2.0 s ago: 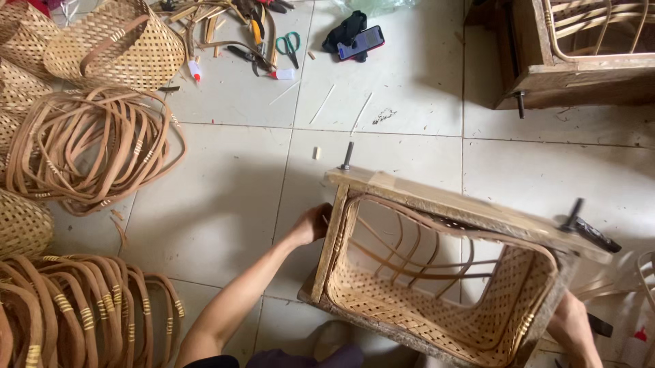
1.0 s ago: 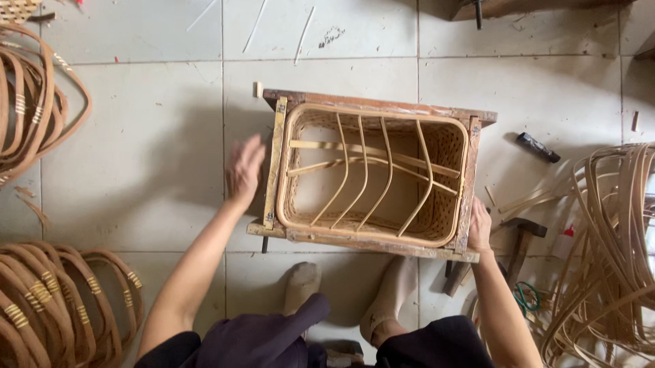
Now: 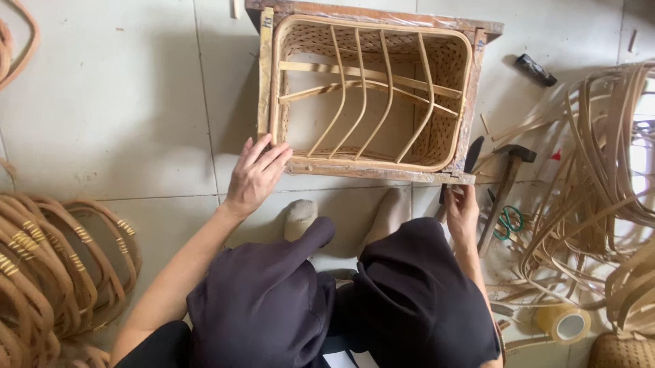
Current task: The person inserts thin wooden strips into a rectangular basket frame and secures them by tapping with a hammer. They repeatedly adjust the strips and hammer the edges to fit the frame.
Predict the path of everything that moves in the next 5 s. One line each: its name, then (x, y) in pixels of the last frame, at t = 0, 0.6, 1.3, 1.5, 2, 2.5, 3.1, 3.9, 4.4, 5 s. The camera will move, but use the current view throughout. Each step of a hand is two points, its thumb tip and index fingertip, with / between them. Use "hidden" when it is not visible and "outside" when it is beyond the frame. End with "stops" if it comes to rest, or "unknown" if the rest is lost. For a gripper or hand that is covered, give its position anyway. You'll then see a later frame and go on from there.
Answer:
wooden basket mold with a yellowish end bar: (370, 96) (368, 98) (256, 23) outside outside outside outside outside stops
brown wooden mold with woven basket: outside outside outside outside outside outside outside outside (379, 93) (353, 88)
bunch of bent bamboo strips: outside outside outside outside outside outside outside outside outside (372, 104)
left hand: (283, 168)/(290, 151) (292, 184)/(291, 159) (179, 117)/(171, 90) (223, 82)/(205, 43) (286, 59)/(283, 11) (197, 44)/outside (192, 41)/(157, 3) (352, 53)/(379, 9) (334, 205)/(347, 183) (320, 185)/(292, 140)
right hand: (448, 191)/(456, 180) (448, 199)/(456, 187) (361, 164)/(370, 135) (310, 144)/(309, 110) (362, 158)/(357, 147) (459, 89)/(457, 79) outside (404, 133)/(409, 127) (445, 189)/(448, 189) (304, 170)/(326, 167)

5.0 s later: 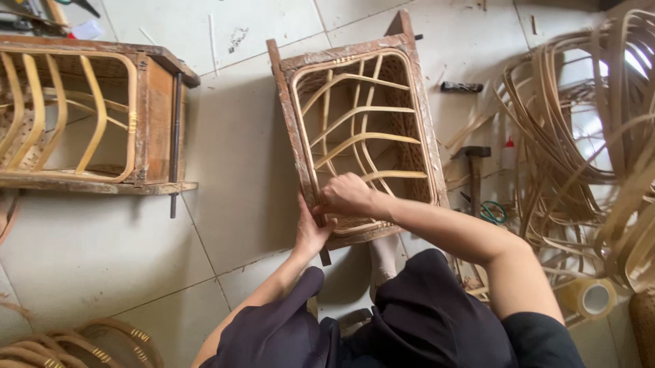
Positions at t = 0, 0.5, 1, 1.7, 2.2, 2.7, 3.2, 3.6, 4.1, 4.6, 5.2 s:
brown wooden mold with woven basket: (360, 141) (357, 125) (352, 97) (346, 93) (351, 96) (358, 109) (359, 108) (356, 105) (353, 105) (357, 109) (361, 106)
bunch of bent bamboo strips: (358, 133) (370, 130) (368, 72) (366, 45) (364, 50) (351, 58) (367, 71) (369, 73) (369, 80) (370, 82) (373, 90)
left hand: (334, 221)/(297, 187) (330, 210)/(297, 171) (317, 127)/(287, 98) (315, 128)/(287, 99) (317, 128)/(287, 98) (322, 132)/(289, 106) (317, 134)/(289, 106) stops
right hand: (317, 212)/(336, 203) (315, 165)/(332, 156) (315, 116)/(332, 105) (323, 81)/(322, 73) (320, 82)/(326, 76) (322, 93)/(318, 81) (312, 95)/(330, 86) (310, 98)/(329, 86) (312, 98)/(331, 94) (310, 102)/(328, 93) (307, 95)/(327, 91)

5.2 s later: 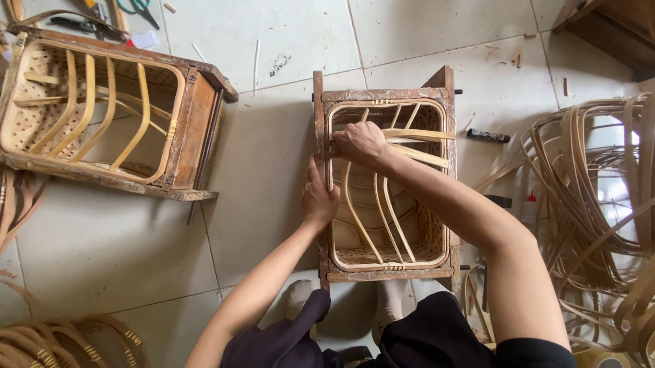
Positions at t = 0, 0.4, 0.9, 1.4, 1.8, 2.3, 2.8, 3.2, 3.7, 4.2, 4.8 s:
brown wooden mold with woven basket: (387, 184) (387, 185) (386, 180) (379, 180) (377, 171) (380, 181) (381, 183) (392, 172) stops
bunch of bent bamboo strips: (397, 143) (397, 141) (429, 152) (415, 147) (419, 142) (383, 142) (370, 149) (373, 111) (324, 124) (290, 135) (300, 135)
left hand: (332, 187)/(308, 156) (333, 187)/(309, 156) (339, 163)/(318, 125) (342, 103)/(360, 96) (338, 101)/(358, 95) (345, 101)/(356, 99) (340, 92)/(347, 90) (357, 123)/(352, 104) (353, 115)/(357, 116) (317, 118)/(314, 113) (280, 122)/(285, 117)
right hand: (330, 147)/(351, 145) (328, 158)/(350, 149) (398, 104)/(400, 109) (399, 110)/(408, 116) (392, 97)/(396, 108) (360, 110)/(367, 113) (354, 119)/(359, 124) (358, 73)/(355, 76) (333, 125)/(352, 53) (332, 157)/(321, 114) (328, 155)/(322, 115)

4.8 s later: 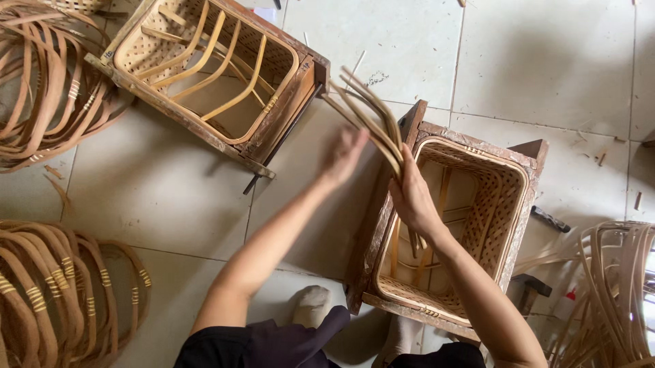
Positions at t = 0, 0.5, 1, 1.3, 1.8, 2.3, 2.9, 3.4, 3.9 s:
wooden basket mold with a yellowish end bar: (210, 74) (190, 60) (173, 59) (184, 57) (189, 65) (221, 123) stops
brown wooden mold with woven basket: (448, 227) (448, 227) (448, 227) (448, 227) (448, 227) (433, 225) (434, 219) (428, 210) (419, 213)
bunch of bent bamboo strips: (392, 153) (397, 145) (360, 106) (320, 53) (266, 37) (266, 37) (266, 37) hidden hidden
long yellow bamboo brace strips: (420, 240) (420, 240) (420, 240) (420, 240) (420, 240) (405, 225) (389, 219) (514, 236) (497, 325)
left hand: (361, 132)/(363, 130) (251, 139)/(243, 100) (211, 152)/(205, 118) (218, 151)/(212, 117) (216, 153)/(214, 121) (399, 184)/(404, 151) (389, 178)/(400, 148) (391, 169)/(393, 145) (380, 170)/(370, 143)
right hand: (395, 180)/(408, 142) (399, 178)/(406, 142) (364, 131)/(360, 124) (319, 75)/(322, 67) (358, 101)/(357, 80) (420, 191)/(427, 188) (386, 192)/(398, 175) (558, 206)/(519, 206) (524, 235)/(547, 226)

